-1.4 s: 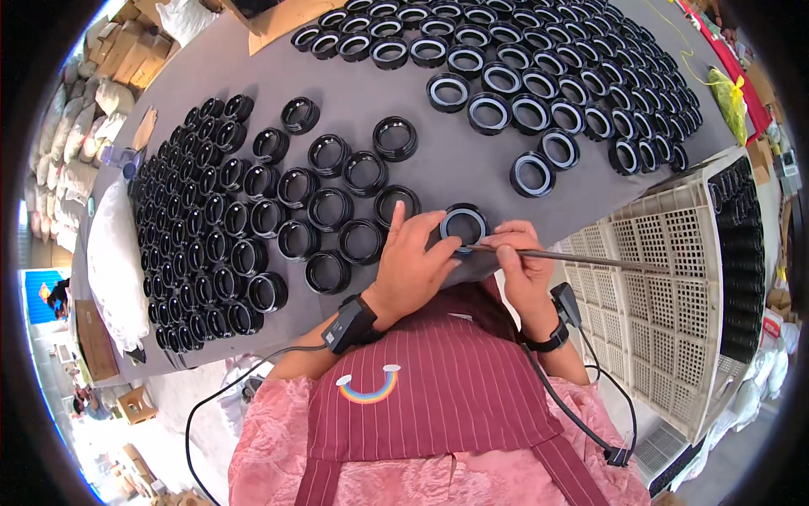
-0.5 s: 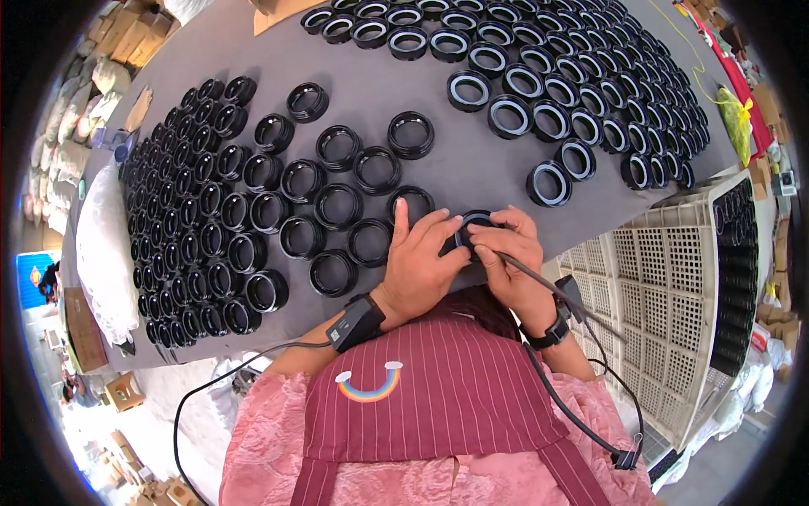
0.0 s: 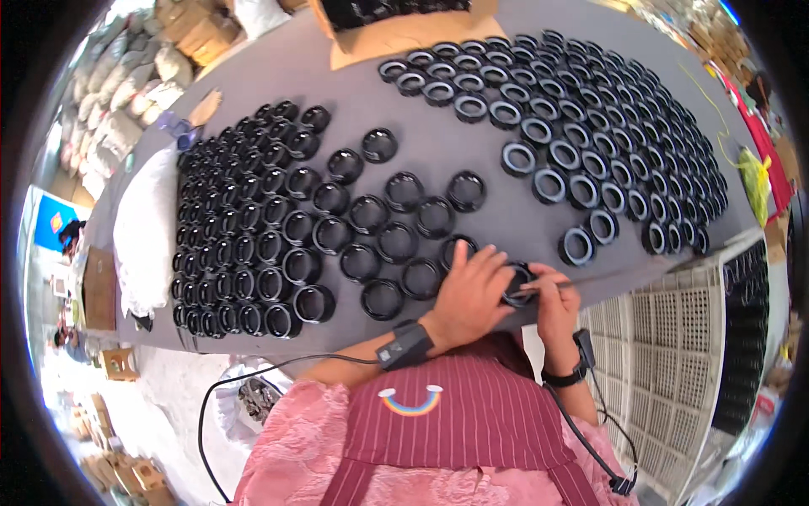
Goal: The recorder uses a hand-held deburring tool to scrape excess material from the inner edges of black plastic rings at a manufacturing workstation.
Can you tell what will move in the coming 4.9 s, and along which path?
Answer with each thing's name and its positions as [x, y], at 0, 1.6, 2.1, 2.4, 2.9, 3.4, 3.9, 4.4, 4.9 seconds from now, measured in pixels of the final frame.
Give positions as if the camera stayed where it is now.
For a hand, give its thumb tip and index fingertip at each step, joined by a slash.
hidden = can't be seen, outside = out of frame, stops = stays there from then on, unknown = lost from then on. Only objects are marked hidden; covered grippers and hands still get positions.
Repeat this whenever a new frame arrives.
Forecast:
long thin metal deburring tool: [594, 277] [593, 296] [610, 296] [598, 329] [601, 279] [599, 285] [596, 285] [614, 287] [611, 284]
black plastic ring: [516, 283] [420, 159] stops
black plastic ring: [576, 245] [529, 276] [530, 277] [531, 278] [531, 275] [456, 147] [434, 130] stops
black plastic ring: [518, 159] [518, 159] [518, 159] [518, 159] [518, 159] [518, 159] [518, 159] [519, 159] [525, 232]
black plastic ring: [549, 185] [549, 185] [549, 185] [549, 185] [549, 185] [549, 185] [549, 185] [548, 187] [566, 234]
left hand: [507, 310]/[511, 274] [508, 305]/[515, 282] [510, 300]/[512, 285] [511, 301]/[513, 286] [513, 295]/[516, 284] [449, 135]/[444, 143] [436, 147]/[444, 141] [522, 201]/[531, 184] [523, 264]/[542, 244]
right hand: [536, 284]/[523, 292] [547, 287]/[540, 285] [541, 293]/[541, 291] [547, 279]/[551, 277] [563, 269]/[547, 272] [575, 275]/[566, 275] [568, 277]/[557, 279] [590, 274]/[579, 275] [585, 270]/[572, 270]

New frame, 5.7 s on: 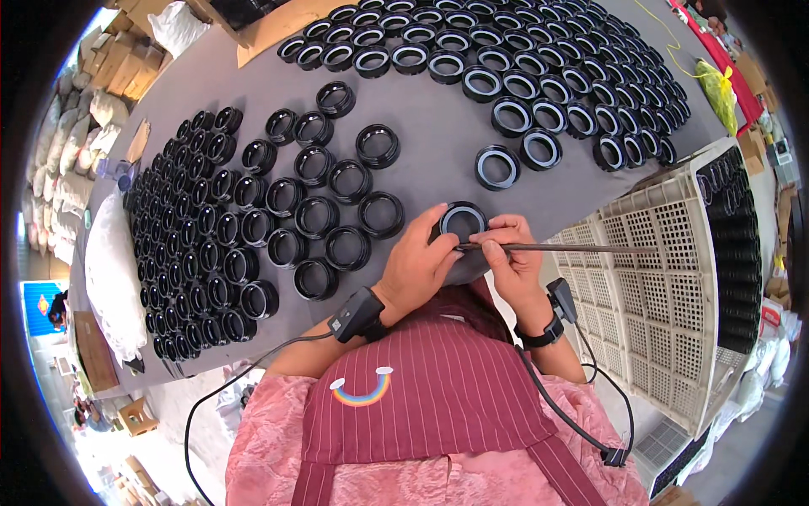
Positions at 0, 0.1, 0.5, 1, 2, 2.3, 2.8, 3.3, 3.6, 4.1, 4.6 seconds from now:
long thin metal deburring tool: [559, 248] [562, 237] [555, 284] [552, 227] [559, 219] [570, 207] [553, 249] [573, 259] [541, 306] [552, 208] [553, 233]
black plastic ring: [463, 225] [462, 226] [463, 227] [461, 225] [348, 119] stops
black plastic ring: [497, 167] [497, 167] [497, 167] [497, 167] [497, 167] [496, 171] [462, 236] [461, 237] [462, 238] [462, 237] [458, 228]
left hand: [455, 257]/[453, 241] [457, 256]/[452, 243] [458, 258]/[455, 244] [454, 253]/[444, 218] [406, 151]/[402, 108] [490, 201]/[481, 144] [460, 269]/[453, 225] [460, 269]/[455, 257] [460, 270]/[456, 258] [460, 265]/[450, 226] [459, 257]/[444, 207]
right hand: [486, 242]/[480, 241] [486, 241]/[482, 240] [484, 227]/[485, 224] [476, 237]/[470, 239] [535, 209]/[523, 211] [535, 182]/[524, 176] [498, 245]/[486, 247] [486, 242]/[489, 243] [475, 238]/[477, 234] [474, 239]/[468, 242] [477, 231]/[471, 230]

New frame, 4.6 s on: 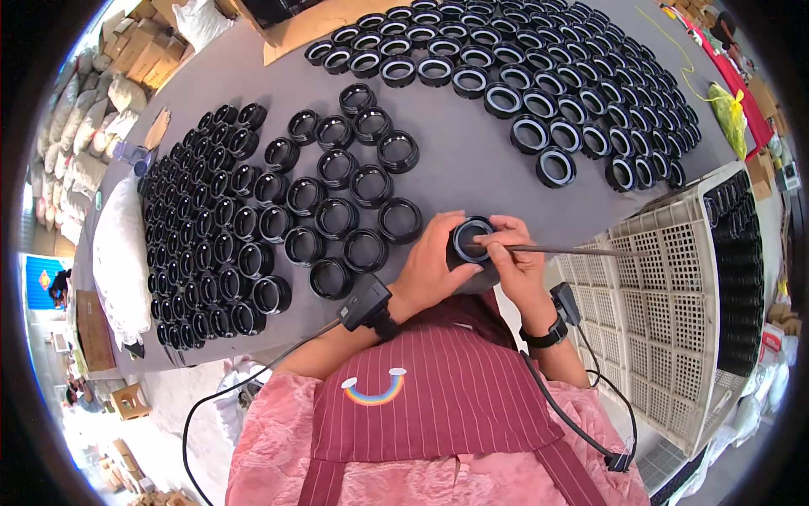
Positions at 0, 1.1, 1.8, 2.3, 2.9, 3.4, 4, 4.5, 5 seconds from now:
long thin metal deburring tool: [564, 249] [571, 231] [558, 242] [557, 245] [555, 240] [570, 210] [566, 257] [569, 249] [583, 270]
black plastic ring: [473, 240] [453, 183] [406, 169] stops
black plastic ring: [319, 52] [319, 52] [319, 52] [320, 53] [459, 108] [477, 169] [477, 242] stops
black plastic ring: [338, 61] [338, 61] [338, 61] [341, 67] [469, 146] [524, 172] stops
left hand: [472, 268]/[461, 218] [462, 201]/[457, 160] [384, 86]/[372, 78] [334, 67]/[321, 53] [459, 136]/[464, 114] [488, 188]/[483, 181] [466, 277]/[466, 252] [467, 272]/[465, 259] [471, 272]/[469, 260]
right hand: [491, 244]/[486, 242] [543, 228]/[529, 234] [528, 238]/[517, 245] [519, 245]/[511, 253] [521, 238]/[509, 246] [548, 204]/[537, 211] [512, 251]/[507, 246] [492, 257]/[493, 256] [502, 247]/[509, 249]

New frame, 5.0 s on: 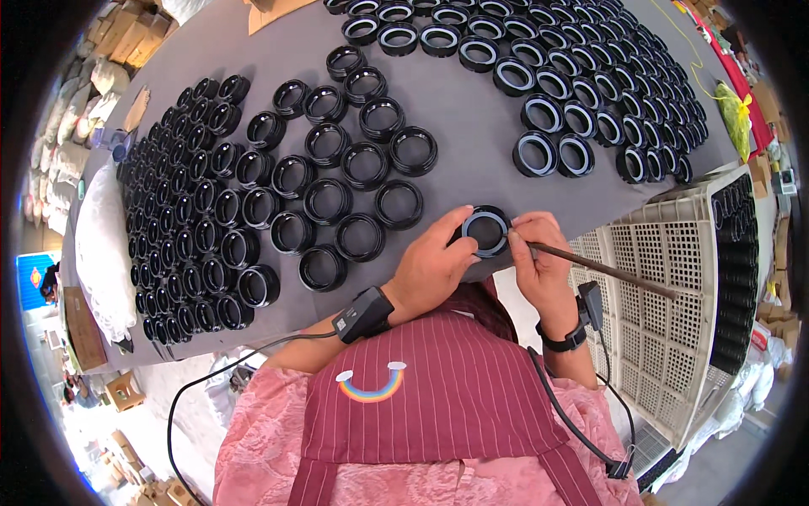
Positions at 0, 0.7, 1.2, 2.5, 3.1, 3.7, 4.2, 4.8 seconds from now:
long thin metal deburring tool: [594, 266] [557, 246] [572, 218] [599, 239] [575, 284] [588, 243] [569, 271] [558, 292]
black plastic ring: [484, 231] [480, 228] [477, 222] [454, 169] stops
black plastic ring: [535, 154] [535, 154] [535, 154] [493, 235] [492, 231] [491, 235] [478, 229] [479, 230]
left hand: [473, 260]/[472, 247] [469, 257]/[468, 231] [481, 231]/[482, 187] [475, 261]/[476, 246] [476, 258]/[480, 244] [473, 262]/[472, 245] [459, 257]/[466, 242] [466, 258]/[466, 243]
right hand: [510, 236]/[518, 238] [488, 239]/[483, 237] [542, 204]/[528, 205] [514, 248]/[515, 249] [495, 244]/[495, 241] [553, 241]/[540, 241] [488, 249]/[486, 241] [499, 236]/[502, 235]

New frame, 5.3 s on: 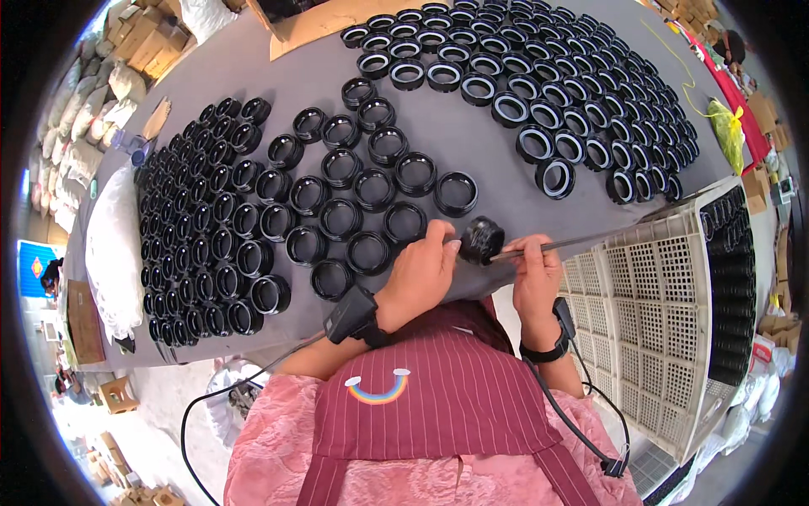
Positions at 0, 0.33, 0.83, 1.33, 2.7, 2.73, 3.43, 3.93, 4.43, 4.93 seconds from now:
long thin metal deburring tool: [562, 243] [561, 238] [581, 245] [603, 254] [588, 249] [590, 247] [569, 281] [582, 248] [577, 224] [580, 227]
black plastic ring: [480, 240] [482, 223] [464, 235] [446, 209] stops
black plastic ring: [555, 177] [555, 177] [555, 177] [556, 178] [495, 246] [495, 246] [497, 245] [493, 245] [399, 178] [289, 86]
left hand: [454, 241]/[451, 230] [461, 256]/[472, 232] [465, 259]/[455, 257] [462, 249]/[458, 229] [480, 274]/[483, 262] [481, 274]/[484, 262] [481, 271]/[482, 255] [484, 274]/[484, 234] [416, 200]/[380, 146] [300, 90]/[287, 73]
right hand: [532, 240]/[519, 246] [519, 236]/[507, 244] [518, 227]/[513, 227] [561, 193]/[560, 186] [514, 257]/[513, 257] [515, 256]/[515, 256] [498, 254]/[494, 250] [539, 235]/[532, 244] [556, 218]/[550, 227] [552, 224]/[543, 233]

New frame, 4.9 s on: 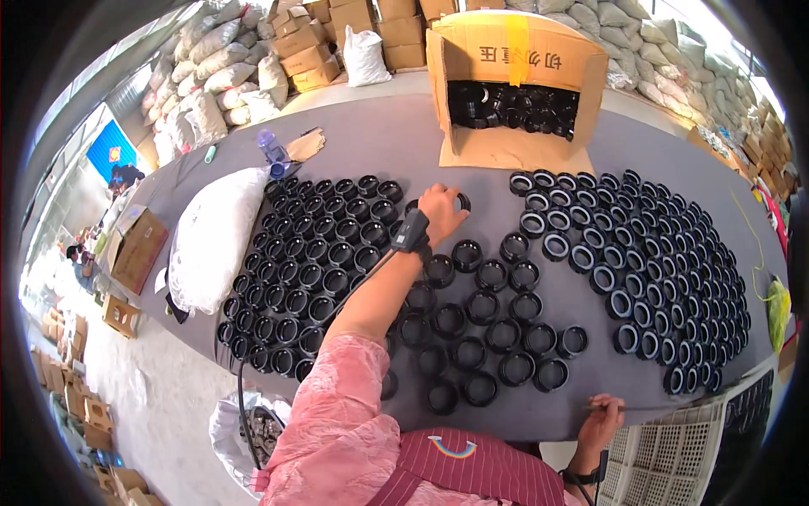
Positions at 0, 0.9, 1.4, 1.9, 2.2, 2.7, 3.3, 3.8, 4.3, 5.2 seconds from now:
long thin metal deburring tool: [635, 407] [640, 414] [641, 409] [647, 405] [647, 398] [654, 399] [639, 401] [635, 406] [643, 409] [640, 414]
black plastic ring: [455, 204] [417, 194] stops
black plastic ring: [466, 256] [466, 256] [466, 256] [466, 256] [466, 256] [466, 256] [466, 256] [471, 254] [472, 225] [469, 198]
black plastic ring: [439, 271] [439, 271] [439, 271] [439, 271] [439, 271] [439, 271] [439, 271] [443, 272] [453, 204] hidden
left hand: [464, 214]/[458, 191] [427, 192]/[434, 181] [424, 224]/[432, 204] [309, 333]/[297, 312] [354, 395]/[305, 357] [377, 398]/[339, 360] [413, 341]/[416, 319] [451, 258]/[476, 247] [465, 217]/[461, 205] [456, 189]/[454, 186]
right hand: [616, 401]/[606, 405] [616, 407]/[604, 415] [617, 402]/[606, 408] [619, 397]/[609, 403] [624, 391]/[614, 394] [623, 390]/[615, 392] [614, 394]/[606, 398] [607, 398]/[600, 405] [607, 402]/[598, 408] [604, 407]/[595, 414]

